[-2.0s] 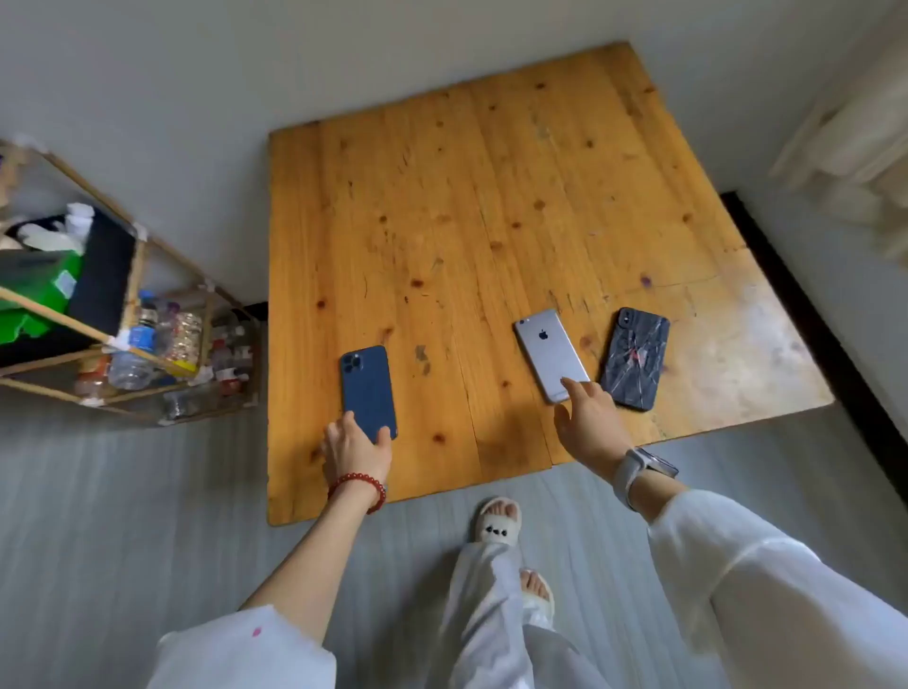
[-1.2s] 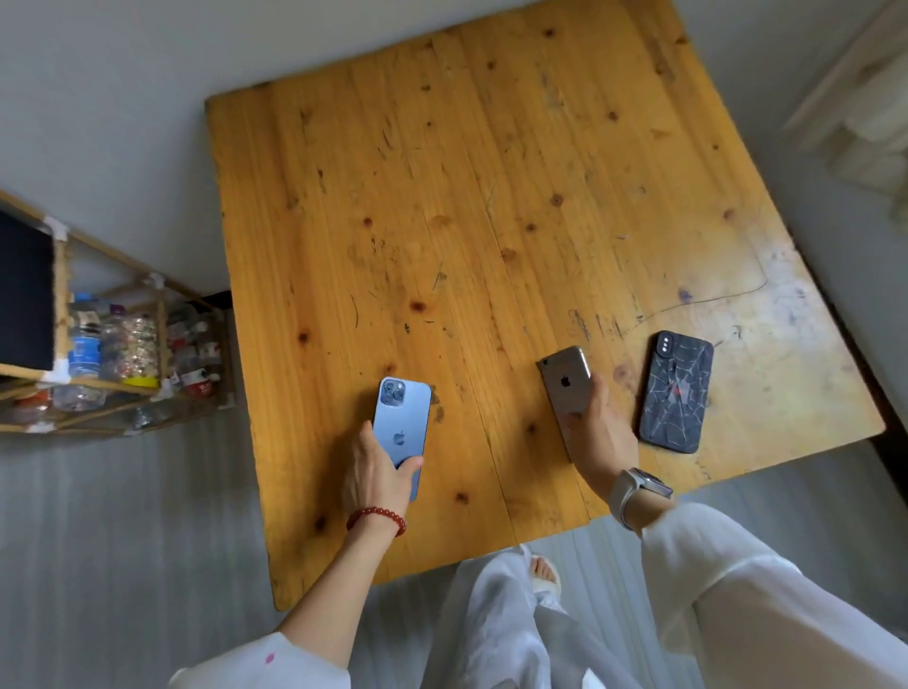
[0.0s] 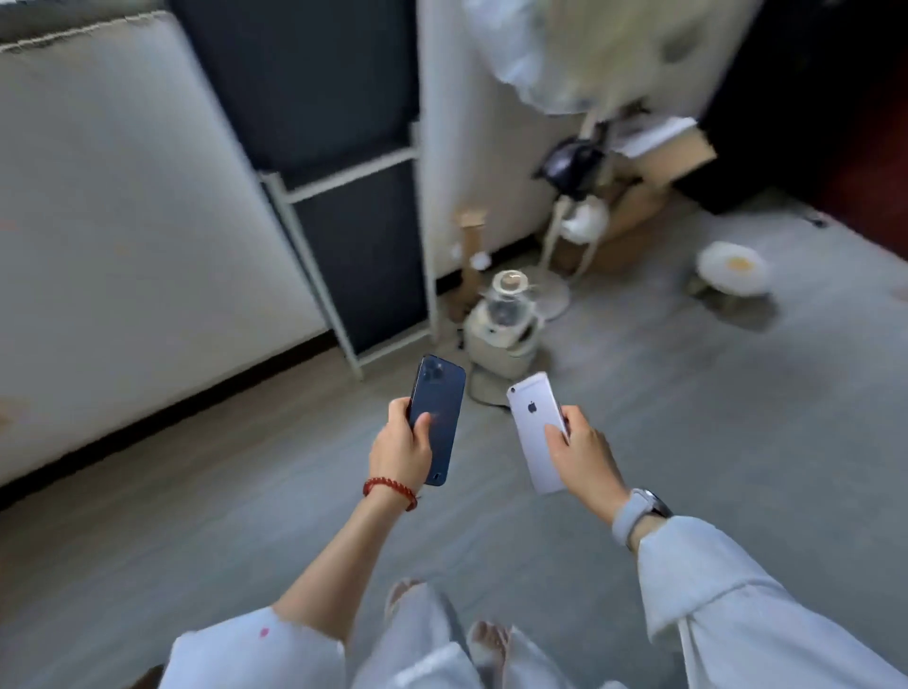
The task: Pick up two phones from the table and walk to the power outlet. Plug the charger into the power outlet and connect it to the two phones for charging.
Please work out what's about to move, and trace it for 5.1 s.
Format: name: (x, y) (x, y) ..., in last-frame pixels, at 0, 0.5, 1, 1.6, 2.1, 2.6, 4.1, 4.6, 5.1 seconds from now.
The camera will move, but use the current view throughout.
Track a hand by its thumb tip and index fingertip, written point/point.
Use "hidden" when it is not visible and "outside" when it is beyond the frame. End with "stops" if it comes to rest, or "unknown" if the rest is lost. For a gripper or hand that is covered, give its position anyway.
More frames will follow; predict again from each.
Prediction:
dark blue iPhone: (436, 416) (779, 281) outside outside outside outside outside stops
silver iPhone: (539, 430) (863, 337) outside outside outside outside outside stops
left hand: (423, 414)/(418, 411) (761, 275)/(751, 274) outside outside outside outside outside outside outside
right hand: (554, 426)/(555, 425) (876, 344)/(875, 349) outside outside outside outside outside outside outside

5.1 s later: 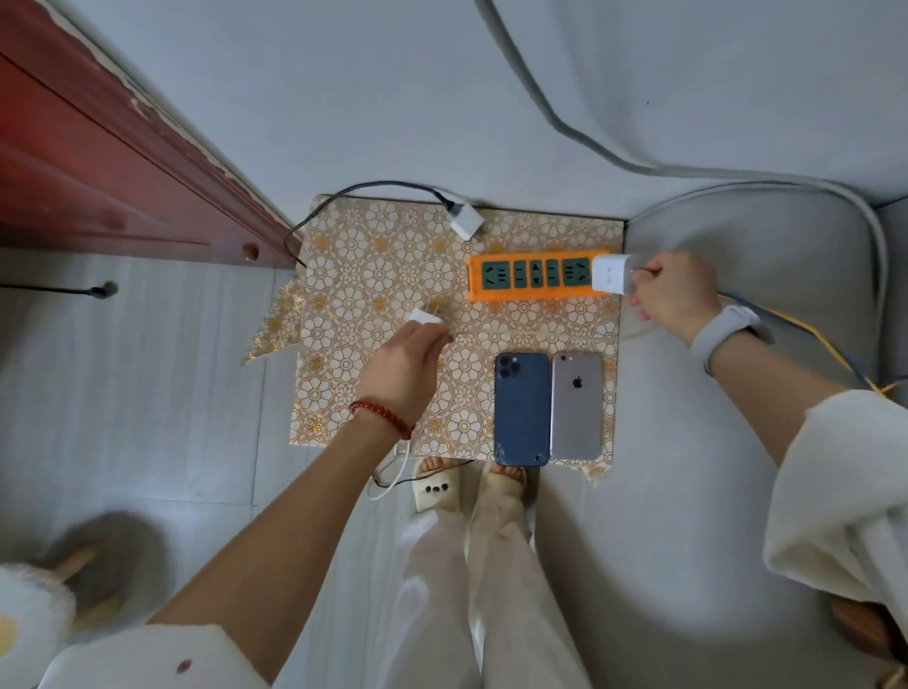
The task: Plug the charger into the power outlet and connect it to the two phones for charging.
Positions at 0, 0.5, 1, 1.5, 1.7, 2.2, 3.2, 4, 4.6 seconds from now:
plain white charger with cable: (611, 274) (588, 264) (577, 269) (572, 271) (572, 270) (578, 266) (579, 269) (578, 268) (586, 270)
left hand: (438, 332)/(443, 331) (444, 314)/(446, 311) (445, 318)/(446, 312) (446, 318)/(449, 314) (440, 338)/(442, 345) (423, 380)/(436, 377) (359, 368)/(382, 380) (370, 461)/(369, 477) (478, 430)/(472, 401)
right hand: (639, 271)/(638, 279) (618, 251)/(618, 265) (593, 262)/(597, 260) (582, 258)/(586, 264) (579, 262)/(587, 261) (445, 485)/(427, 442) (461, 526)/(446, 544) (631, 407)/(647, 432) (640, 442)/(632, 430)

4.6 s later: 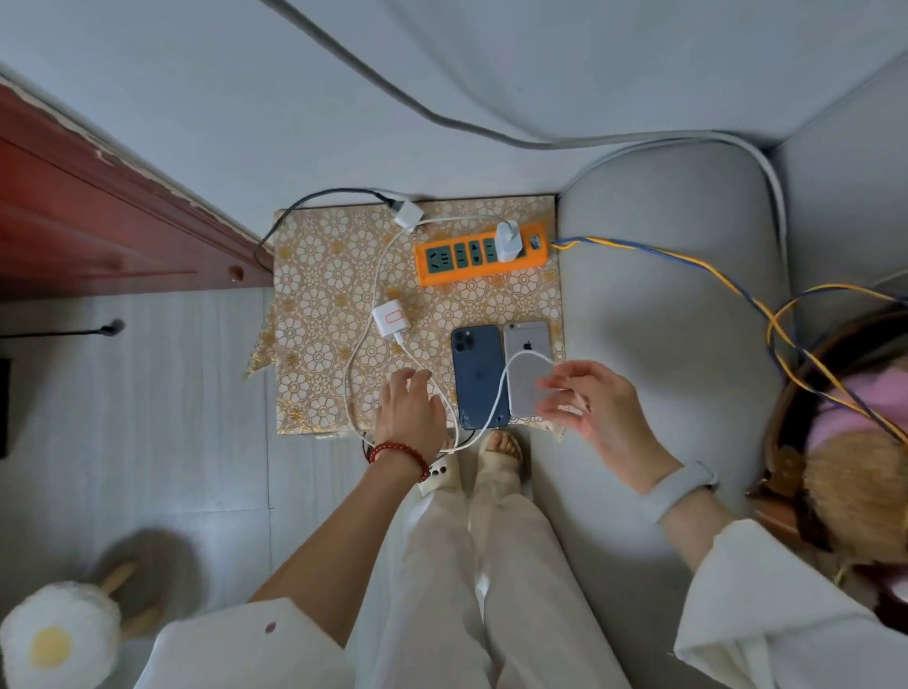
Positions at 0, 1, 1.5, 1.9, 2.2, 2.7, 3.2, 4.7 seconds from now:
silver iPhone: (529, 368) (529, 368) (524, 366) (517, 360) (465, 332) (456, 323) (462, 326) (567, 350)
left hand: (431, 396)/(426, 373) (486, 405)/(491, 361) (487, 389)/(487, 363) (495, 363)/(504, 366) (443, 335)/(454, 339) (434, 327)/(447, 332) (439, 329)/(451, 335) (523, 376)/(526, 379)
right hand: (564, 384)/(552, 373) (533, 370)/(527, 375) (539, 366)/(530, 367) (545, 350)/(532, 352) (531, 376)/(515, 391) (494, 378)/(484, 405) (498, 376)/(485, 398) (583, 393)/(572, 375)

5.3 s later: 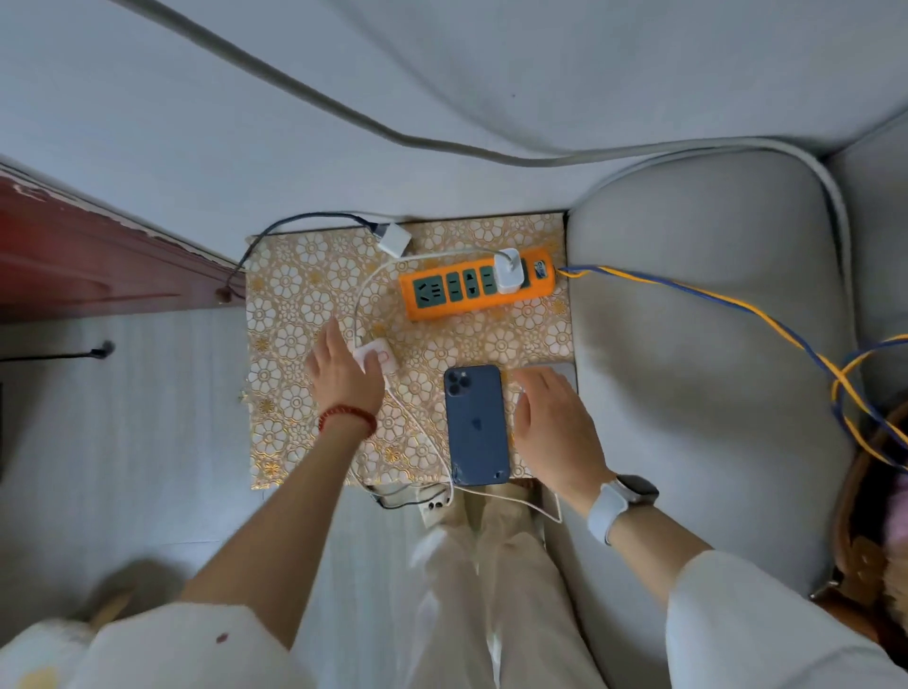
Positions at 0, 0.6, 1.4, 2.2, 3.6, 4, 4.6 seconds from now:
plain white charger with cable: (508, 270) (483, 268) (502, 270) (487, 260) hidden hidden hidden
white charger with red marking and cable: (377, 357) (377, 357) (380, 357) (396, 326) (467, 265) (471, 270) (464, 274)
left hand: (369, 350)/(332, 321) (348, 376)/(346, 373) (413, 367)/(393, 381) (372, 333)/(372, 338) (322, 272)/(335, 275) (332, 262)/(344, 270) (321, 265)/(335, 274)
right hand: (525, 395)/(510, 372) (405, 317)/(390, 298) (504, 388)/(489, 380) (421, 347)/(397, 292) (484, 284)/(463, 243) (489, 288)/(465, 245) (463, 283)/(456, 250)

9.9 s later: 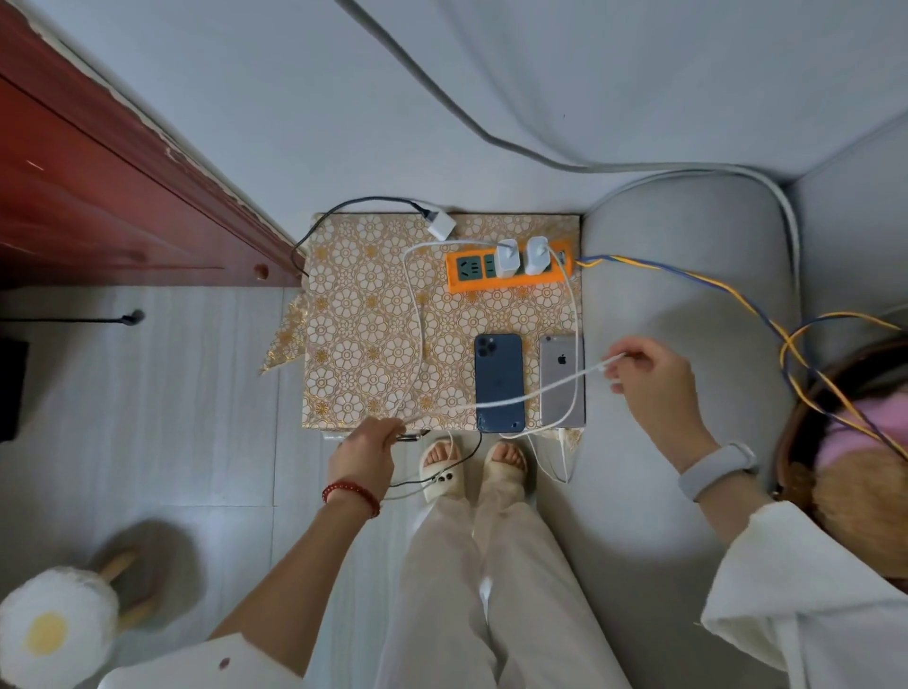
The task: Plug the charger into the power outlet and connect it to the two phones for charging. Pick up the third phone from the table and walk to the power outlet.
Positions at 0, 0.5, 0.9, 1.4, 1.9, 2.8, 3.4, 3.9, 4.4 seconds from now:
dark blue iPhone: (499, 382) (499, 382) (498, 380) (486, 387) (434, 349) (442, 355) (481, 377) (507, 377) (515, 373)
left hand: (385, 429)/(399, 424) (419, 438)/(424, 425) (471, 396)/(474, 384) (470, 400)/(477, 393) (418, 368)/(424, 355) (429, 376)/(434, 365) (460, 390)/(463, 378) (483, 385)/(482, 375) (495, 374)/(476, 357)
right hand: (623, 358)/(608, 354) (577, 355)/(566, 353) (522, 387)/(517, 389) (520, 376)/(518, 378) (496, 401)/(482, 411) (478, 408)/(463, 427) (547, 408)/(543, 419) (589, 376)/(577, 374) (588, 368)/(582, 346)

